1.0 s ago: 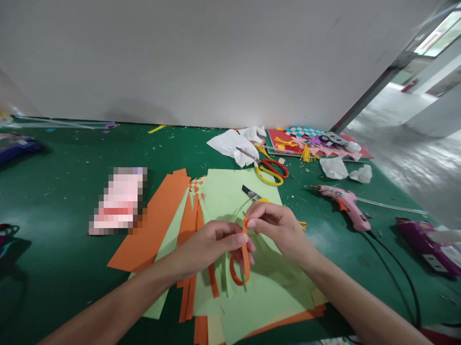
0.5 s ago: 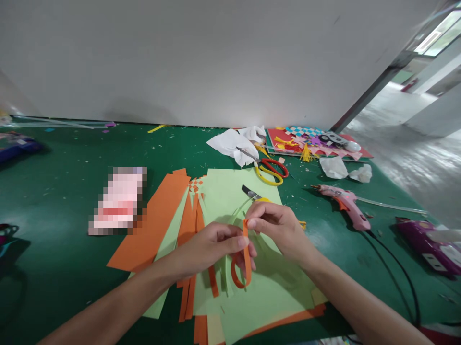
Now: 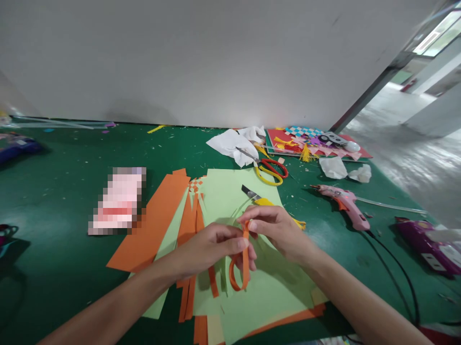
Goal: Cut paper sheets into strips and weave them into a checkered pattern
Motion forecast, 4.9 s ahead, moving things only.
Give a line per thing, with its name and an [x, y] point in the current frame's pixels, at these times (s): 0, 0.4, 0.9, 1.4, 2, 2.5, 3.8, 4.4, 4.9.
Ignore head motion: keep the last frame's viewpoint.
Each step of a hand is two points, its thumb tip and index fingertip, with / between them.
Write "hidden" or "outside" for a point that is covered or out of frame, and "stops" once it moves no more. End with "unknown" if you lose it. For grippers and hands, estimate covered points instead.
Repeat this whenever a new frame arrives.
looped orange paper strip: [244, 256] [246, 260] [237, 255] [232, 245] [229, 245] stops
left hand: [251, 239]/[256, 262] [253, 243]/[257, 265] [248, 232]/[252, 248] [241, 219]/[246, 237] [240, 218]/[248, 238] [238, 218]/[246, 241] [239, 217]/[246, 243] [237, 217]/[244, 239] [236, 214]/[244, 234]
right hand: [245, 225]/[239, 224] [245, 232]/[248, 234] [245, 231]/[248, 233] [247, 223]/[236, 210] [247, 222]/[234, 214] [244, 222]/[243, 232] [241, 223]/[242, 231] [245, 217]/[237, 216] [245, 221]/[233, 217]

